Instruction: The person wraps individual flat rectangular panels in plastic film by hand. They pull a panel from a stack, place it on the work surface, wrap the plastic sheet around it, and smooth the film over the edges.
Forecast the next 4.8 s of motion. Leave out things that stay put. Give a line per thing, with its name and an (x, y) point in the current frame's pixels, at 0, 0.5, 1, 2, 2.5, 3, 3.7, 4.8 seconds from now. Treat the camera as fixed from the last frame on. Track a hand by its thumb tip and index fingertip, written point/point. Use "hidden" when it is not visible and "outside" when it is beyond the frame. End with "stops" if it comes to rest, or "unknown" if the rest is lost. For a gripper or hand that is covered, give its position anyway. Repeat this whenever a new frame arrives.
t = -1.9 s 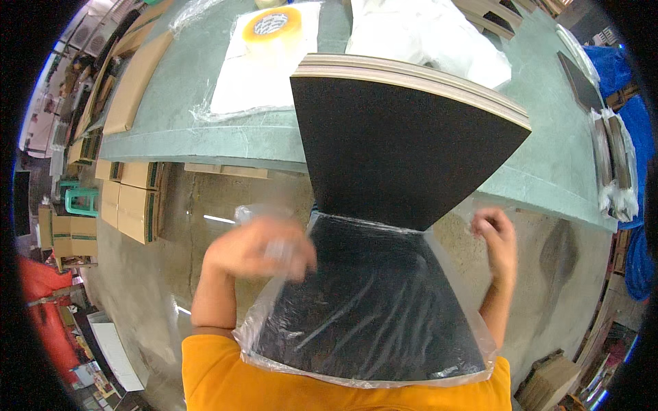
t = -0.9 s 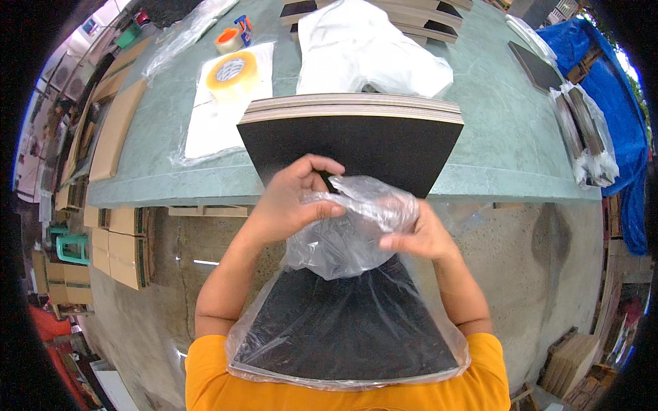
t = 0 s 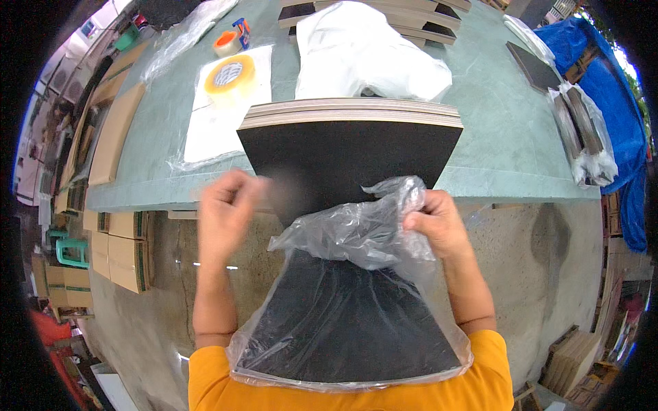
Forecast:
black and white panel: (347, 173) (347, 173) (347, 173) (347, 173) (347, 173) (347, 173) (337, 222) (337, 300)
clear plastic bag: (360, 231) (375, 225) (371, 228) (348, 218) (366, 233) (377, 234) (339, 218) (338, 311)
left hand: (270, 192)/(265, 201) (347, 222)/(338, 229) (372, 226)/(364, 232) (328, 189)/(338, 202) (310, 267)/(308, 260) (294, 302)/(289, 293) (221, 232)/(225, 195) (346, 215)/(352, 205)
right hand: (401, 220)/(401, 220) (371, 207)/(370, 216) (389, 176)/(377, 220) (380, 270)/(369, 267) (422, 258)/(423, 241) (472, 186)/(471, 168) (494, 223)/(489, 205) (359, 286)/(349, 277)

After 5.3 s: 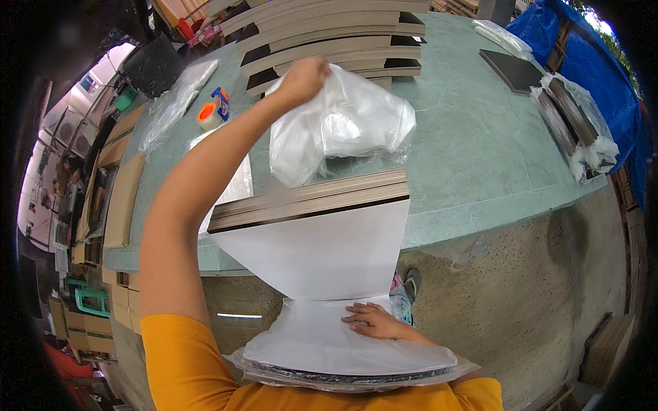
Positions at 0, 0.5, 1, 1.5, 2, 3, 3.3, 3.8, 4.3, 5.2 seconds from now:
black and white panel: (337, 337) (337, 339) (329, 374) stops
black and white panel: (329, 252) (329, 252) (329, 252) (329, 252) (329, 252) (329, 252) (329, 252) (329, 252) (329, 252) (291, 287)
clear plastic bag: (337, 347) (337, 349) (328, 384) stops
clear plastic bag: (334, 113) (283, 60) (318, 314) (319, 291) (337, 299) (309, 317) (290, 297) (299, 320) (340, 298) (248, 287)
left hand: (328, 75)/(324, 69) (263, 49)/(278, 42) (296, 297)/(292, 290) (271, 278)/(264, 265) (261, 291)/(263, 286) (314, 298)/(312, 300) (221, 271)/(213, 263) (283, 300)/(291, 306) (276, 338)/(284, 329) (207, 266)/(210, 244)
right hand: (354, 330)/(345, 320) (358, 324)/(351, 315) (356, 309)/(357, 278) (368, 295)/(368, 293) (425, 256)/(417, 259) (340, 278)/(338, 286) (351, 301)/(356, 300) (328, 350)/(322, 341) (415, 305)/(415, 298) (450, 260)/(441, 243)

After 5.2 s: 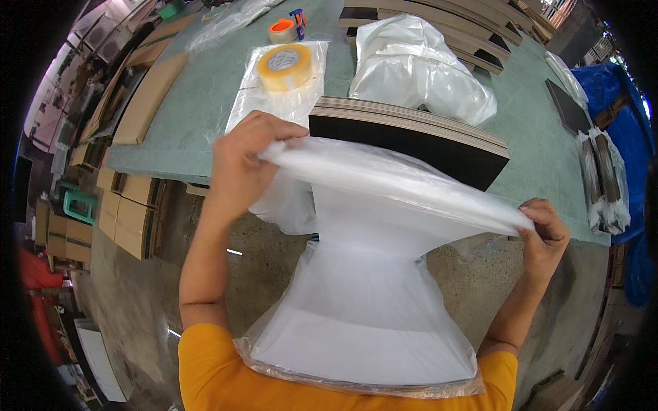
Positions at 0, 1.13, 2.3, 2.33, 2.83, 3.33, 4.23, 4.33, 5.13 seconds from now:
black and white panel: (378, 211) (359, 321) (377, 317) stops
clear plastic bag: (391, 185) (359, 330) (374, 329) stops
clear plastic bag: (283, 206) (270, 234) (402, 245) (400, 248) (415, 243) (392, 240) (432, 224) (397, 231) (432, 224)
clear plastic bag: hidden hidden hidden hidden hidden (306, 237) (344, 212) (340, 212) (317, 210)
left hand: (276, 164)/(296, 137) (357, 268)/(354, 263) (391, 239)/(387, 223) (391, 239)/(386, 224) (412, 247)/(396, 245) (294, 190)/(294, 188) (397, 245)/(402, 237) (385, 207)/(391, 200) (329, 267)/(314, 260)
right hand: (520, 228)/(522, 209) (380, 303)/(367, 285) (423, 248)/(414, 239) (423, 255)/(411, 241) (432, 231)/(425, 233) (441, 242)/(436, 240) (460, 193)/(437, 196) (428, 239)/(409, 242) (542, 188)/(545, 175)

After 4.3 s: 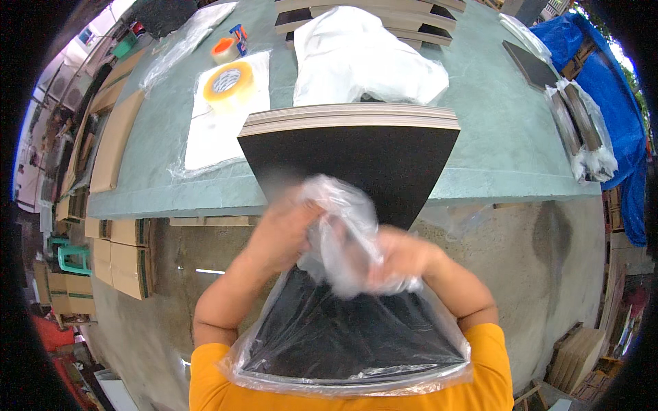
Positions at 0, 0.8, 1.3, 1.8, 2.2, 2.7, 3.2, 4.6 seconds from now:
black and white panel: (355, 166) (355, 166) (342, 206) (359, 283) (359, 321) (353, 316) (351, 330) (343, 328)
clear plastic bag: (344, 234) (378, 219) (316, 191) (355, 290) (358, 331) (352, 327) (351, 338) (346, 339)
clear plastic bag: (287, 225) (274, 226) (250, 249) (257, 234) (268, 286) (277, 272) (287, 255) (363, 253)
left hand: (329, 212)/(335, 203) (296, 278)/(283, 273) (221, 186)/(238, 143) (278, 263)/(287, 256) (298, 261)/(294, 260) (303, 252)/(294, 237) (338, 301)/(338, 297) (347, 234)/(335, 231)
right hand: (383, 234)/(365, 240) (503, 153)/(503, 139) (476, 183)/(458, 147) (422, 250)/(419, 250) (432, 231)/(426, 229) (393, 292)/(387, 281) (373, 317)/(357, 299) (393, 240)/(388, 244)

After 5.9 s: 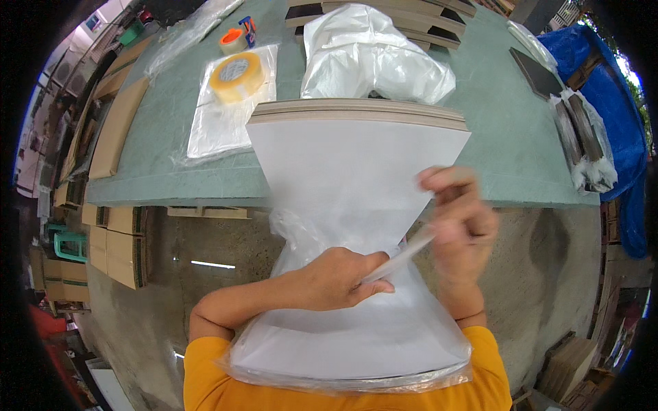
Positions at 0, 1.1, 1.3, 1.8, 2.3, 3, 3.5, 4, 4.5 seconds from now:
black and white panel: (352, 177) (352, 177) (352, 177) (362, 237) (345, 303) (352, 306) (350, 311) (358, 321) (340, 288)
clear plastic bag: (396, 257) (394, 236) (317, 190) (359, 228) (360, 332) (372, 348) (352, 341) (356, 334) (340, 299)
left hand: (378, 295)/(380, 274) (303, 288)/(290, 282) (208, 147)/(207, 129) (233, 226)/(245, 198) (263, 273)/(260, 270) (275, 357)/(283, 339) (263, 320)/(276, 305) (299, 252)/(293, 234) (215, 333)/(250, 350)
right hand: (416, 235)/(413, 222) (457, 197)/(456, 189) (458, 195)/(455, 167) (498, 224)/(491, 201) (432, 288)/(420, 274) (446, 295)/(427, 278) (432, 271)/(430, 270) (409, 247)/(410, 246) (459, 286)/(435, 274)

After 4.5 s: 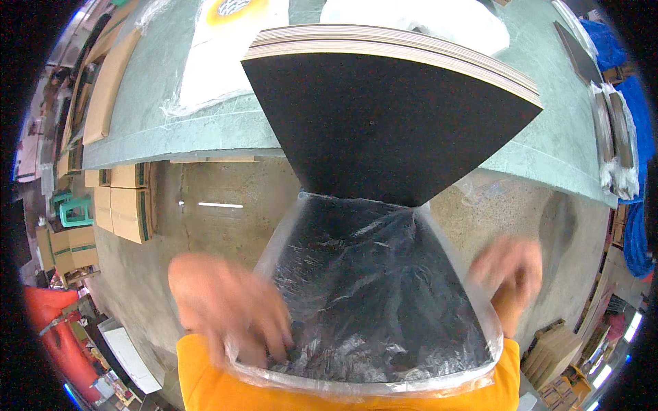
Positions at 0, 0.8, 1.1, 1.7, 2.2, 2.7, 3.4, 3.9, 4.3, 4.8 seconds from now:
black and white panel: (365, 283) (353, 263) (346, 261) (345, 262) (371, 308) stops
clear plastic bag: (365, 298) (347, 274) (341, 273) (340, 274) (369, 322) stops
bunch of clear plastic bags: hidden outside outside hidden (373, 192) (370, 176) (384, 196) (373, 216) (356, 208) (378, 204)
left hand: (212, 344)/(255, 361) (442, 16)/outside outside unknown
right hand: (498, 289)/(475, 270) (369, 231)/(359, 216) (370, 232)/(361, 215) (380, 228)/(374, 214) (494, 190)/(455, 165) (419, 205)/(414, 200) (517, 183)/(511, 180) (440, 229)/(427, 228) (466, 215)/(453, 216) (472, 172)/(446, 205)

